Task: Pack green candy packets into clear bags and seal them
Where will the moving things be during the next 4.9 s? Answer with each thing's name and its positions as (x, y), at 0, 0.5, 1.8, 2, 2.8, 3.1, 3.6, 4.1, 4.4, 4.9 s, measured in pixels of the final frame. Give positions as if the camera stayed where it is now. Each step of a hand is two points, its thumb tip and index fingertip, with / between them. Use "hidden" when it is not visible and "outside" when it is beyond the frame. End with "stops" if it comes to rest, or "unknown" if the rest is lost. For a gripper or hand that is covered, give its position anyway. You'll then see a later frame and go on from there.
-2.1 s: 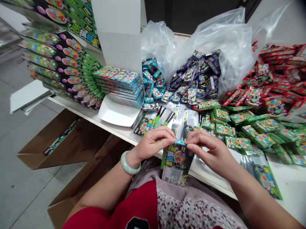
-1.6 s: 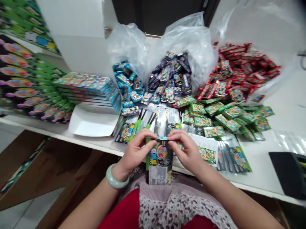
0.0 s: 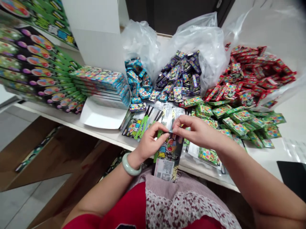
stack of multicolored candy packs: (102, 85) (102, 85) (97, 87) (95, 90) (96, 107) (96, 107) (98, 105) (98, 106) (97, 108) (90, 108)
left hand: (168, 134)/(167, 133) (169, 133)/(164, 130) (89, 82)/(84, 75) (80, 89)/(78, 89) (82, 120)/(78, 117) (79, 120)/(76, 118) (77, 114)/(78, 113) (80, 115)/(82, 114) (83, 118)/(80, 114) (80, 116)/(77, 106)
right hand: (174, 131)/(177, 135) (167, 130)/(172, 132) (85, 77)/(103, 85) (79, 82)/(92, 85) (93, 121)/(82, 107) (93, 122)/(82, 109) (90, 120)/(78, 113) (93, 122)/(80, 117) (94, 121)/(83, 115) (90, 111)/(82, 109)

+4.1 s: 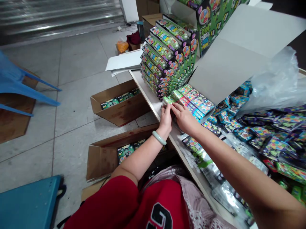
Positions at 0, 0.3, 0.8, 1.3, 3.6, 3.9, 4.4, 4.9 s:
stack of multicolored candy packs: (190, 107) (189, 108) (190, 107) (185, 108) (184, 107) (184, 108) (186, 105) (198, 105)
left hand: (170, 104)/(170, 103) (172, 108)/(171, 103) (175, 107)/(179, 98) (179, 107)/(180, 101) (187, 110)/(188, 105) (188, 110)/(188, 105) (188, 106)/(190, 97) (202, 106)/(202, 97)
right hand: (175, 116)/(169, 105) (176, 115)/(171, 105) (185, 108)/(178, 101) (196, 99)/(195, 94) (189, 97)/(190, 99) unknown

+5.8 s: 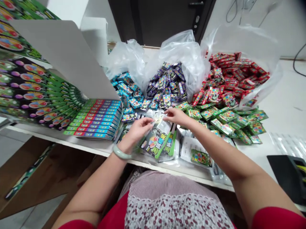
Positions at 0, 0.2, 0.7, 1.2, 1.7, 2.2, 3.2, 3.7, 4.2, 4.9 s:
clear bag with black and green printed card: (155, 136) (154, 130) (165, 128) (160, 124) (160, 129) (164, 151) (163, 161) (161, 162) (165, 162) (169, 160)
left hand: (153, 125)/(154, 121) (151, 122)/(152, 119) (157, 127)/(160, 118) (155, 121)/(155, 116) (154, 133)/(152, 129) (160, 131)/(159, 126) (161, 136)/(159, 135) (158, 145)/(161, 142) (161, 143)/(163, 140) (157, 139)/(157, 138)
right hand: (163, 119)/(164, 114) (166, 116)/(168, 114) (171, 117)/(168, 119) (164, 130)/(164, 126) (164, 133)/(169, 132) (174, 139)/(174, 128) (172, 140)/(174, 138) (175, 144)/(173, 142) (178, 145)/(175, 144) (186, 147)/(186, 140)

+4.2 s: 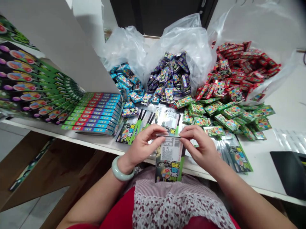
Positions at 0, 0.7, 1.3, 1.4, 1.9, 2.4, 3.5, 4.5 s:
clear bag with black and green printed card: (170, 158) (171, 156) (170, 154) (170, 153) (185, 156) (186, 152) (185, 153) (183, 154)
left hand: (164, 139)/(167, 135) (160, 134)/(160, 133) (161, 133)/(160, 131) (162, 132)/(162, 131) (189, 131)/(187, 132) (190, 129)/(187, 129) (188, 129)/(187, 128) (180, 131)/(180, 129)
right hand: (183, 140)/(180, 140) (189, 142)/(189, 136) (189, 141)/(189, 133) (190, 140)/(190, 135) (198, 126)/(196, 122) (194, 127)/(194, 120) (191, 120)/(193, 121) (191, 126)/(193, 128)

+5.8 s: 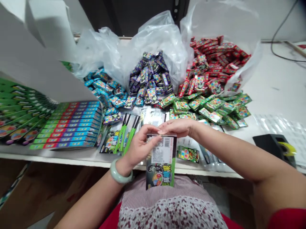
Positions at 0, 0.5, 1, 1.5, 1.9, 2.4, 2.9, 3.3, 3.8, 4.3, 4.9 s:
clear bag with black and green printed card: (161, 161) (136, 136) (132, 131) stops
white sticker sheet: (187, 146) (181, 136) (184, 130) (186, 138) (178, 147) (177, 147) (177, 146) (174, 144) (175, 148) (173, 142) (174, 147)
left hand: (161, 137)/(160, 132) (127, 116)/(125, 112) (173, 126)/(176, 124) (170, 125)/(170, 128) (164, 127)/(164, 124) (166, 130)/(165, 128) (166, 131)/(165, 129) (165, 132)/(164, 129) (164, 133)/(163, 130) (170, 133)/(169, 133) (172, 135)/(171, 138)

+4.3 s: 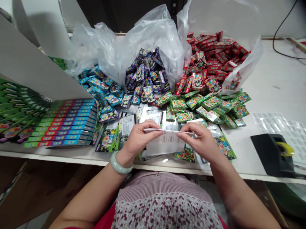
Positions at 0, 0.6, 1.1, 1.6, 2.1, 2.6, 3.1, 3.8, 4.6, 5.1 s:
clear bag with black and green printed card: (126, 129) (126, 129) (126, 129) (126, 129) (126, 129) (126, 129) (126, 129) (126, 129) (127, 137) (133, 127)
white sticker sheet: (166, 142) (167, 147) (167, 148) (171, 150) (166, 143) (179, 149) (180, 152) stops
green candy packet: (185, 155) (185, 155) (185, 155) (185, 155) (190, 154) (189, 149) (184, 150) stops
green candy packet: (197, 122) (197, 122) (197, 122) (197, 122) (197, 122) (197, 122) (197, 122) (149, 119) (142, 134) (161, 117)
left hand: (163, 133)/(162, 133) (165, 135)/(164, 138) (167, 135)/(164, 137) (166, 136)/(165, 135) (160, 129)/(157, 126) (176, 135)/(175, 134) (173, 139)/(176, 133) (153, 126)/(149, 121) (118, 152)/(140, 148) (129, 148)/(133, 111)
right hand: (179, 133)/(182, 138) (177, 136)/(181, 140) (175, 137)/(180, 141) (178, 137)/(181, 139) (191, 159)/(186, 151) (196, 159)/(196, 151) (198, 126)/(192, 119) (161, 127)/(162, 107) (154, 139)/(150, 126) (170, 137)/(167, 106)

